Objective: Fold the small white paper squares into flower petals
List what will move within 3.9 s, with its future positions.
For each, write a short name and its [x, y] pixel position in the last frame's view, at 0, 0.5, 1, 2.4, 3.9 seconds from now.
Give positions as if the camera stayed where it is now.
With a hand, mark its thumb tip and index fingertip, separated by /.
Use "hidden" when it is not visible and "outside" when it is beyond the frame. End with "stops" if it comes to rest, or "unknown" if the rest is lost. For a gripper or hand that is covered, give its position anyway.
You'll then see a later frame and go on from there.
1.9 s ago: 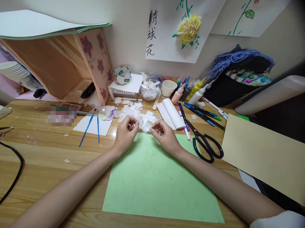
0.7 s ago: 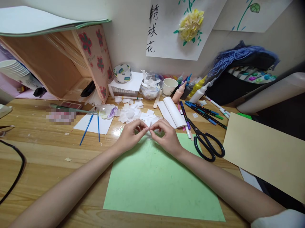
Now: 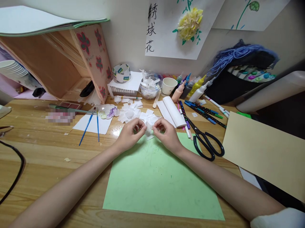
small white paper square: [149, 130] [143, 126] [148, 132] stops
left hand: [146, 127]/[145, 130] [140, 126]/[139, 129] [147, 134]/[146, 136] [149, 134]/[147, 134] [146, 129]/[145, 130]

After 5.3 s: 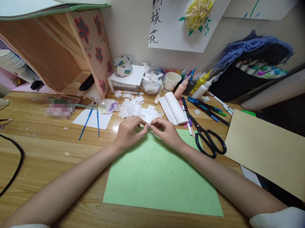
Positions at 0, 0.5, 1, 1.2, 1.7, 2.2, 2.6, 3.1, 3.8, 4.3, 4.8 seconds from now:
left hand: [147, 125]/[146, 127] [147, 125]/[146, 127] [147, 126]/[145, 127] [147, 126]/[145, 127] [147, 126]/[145, 127] [148, 126]/[146, 128] [147, 126]/[145, 127] [148, 126]/[146, 128] [148, 127]/[149, 126] [140, 121]/[141, 122] [147, 123]/[145, 114]
right hand: [150, 126]/[149, 127] [150, 126]/[150, 128] [150, 126]/[150, 128] [150, 127]/[150, 128] [151, 127]/[150, 128] [151, 127]/[151, 128] [151, 127]/[150, 128] [150, 128]/[150, 128] [151, 126]/[152, 127] [156, 124]/[156, 125] [154, 125]/[155, 126]

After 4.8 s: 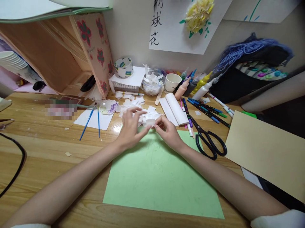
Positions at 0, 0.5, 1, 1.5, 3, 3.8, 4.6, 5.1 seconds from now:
left hand: [147, 124]/[145, 115] [142, 121]/[141, 118] [144, 124]/[144, 124] [145, 125]/[144, 126] [147, 125]/[147, 125] stops
right hand: [154, 126]/[156, 127] [152, 128]/[149, 126] [153, 127]/[151, 126] [153, 126]/[152, 127] [154, 124]/[152, 126] [154, 125]/[154, 126] [152, 125]/[152, 127] [151, 126]/[150, 127]

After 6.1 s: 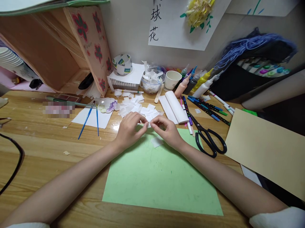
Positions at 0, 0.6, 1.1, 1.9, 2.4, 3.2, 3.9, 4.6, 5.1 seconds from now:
small white paper square: [156, 142] [156, 142] [156, 142] [156, 142] [156, 142] [159, 141] [149, 122] stops
left hand: [147, 123]/[145, 124] [147, 124]/[145, 124] [151, 128]/[153, 122] [141, 118]/[142, 122] [146, 125]/[147, 128] [156, 143]/[155, 138] [147, 122]/[145, 122] [148, 125]/[149, 124] [147, 125]/[146, 126]
right hand: [151, 125]/[150, 126] [151, 125]/[150, 126] [151, 124]/[151, 125] [154, 122]/[154, 124] [151, 124]/[151, 125] [160, 117]/[158, 123] [152, 122]/[152, 124] [152, 122]/[149, 125] [150, 124]/[148, 125]

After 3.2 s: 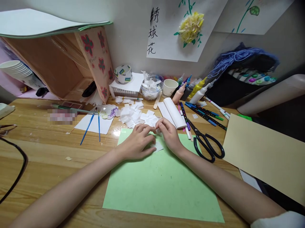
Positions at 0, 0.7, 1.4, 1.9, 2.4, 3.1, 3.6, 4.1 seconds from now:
small white paper square: [159, 146] [149, 128] [149, 130] stops
left hand: [156, 148]/[154, 143] [147, 128]/[145, 128] [148, 130]/[149, 130] [146, 130]/[146, 131] [146, 130]/[146, 132] [148, 132]/[150, 130] stops
right hand: [158, 123]/[157, 128] [151, 128]/[151, 130] [151, 127]/[148, 130] [150, 129]/[148, 131] [150, 130]/[148, 131] [150, 129]/[148, 132] [150, 131]/[149, 131] [150, 132]/[149, 132]

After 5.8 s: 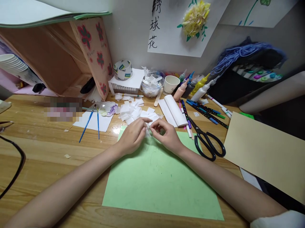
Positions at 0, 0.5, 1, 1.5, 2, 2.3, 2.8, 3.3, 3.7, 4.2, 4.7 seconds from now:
left hand: [145, 127]/[147, 131] [136, 119]/[137, 113] [146, 128]/[146, 128] [144, 122]/[143, 123] [147, 125]/[147, 126] [147, 125]/[147, 125] unknown

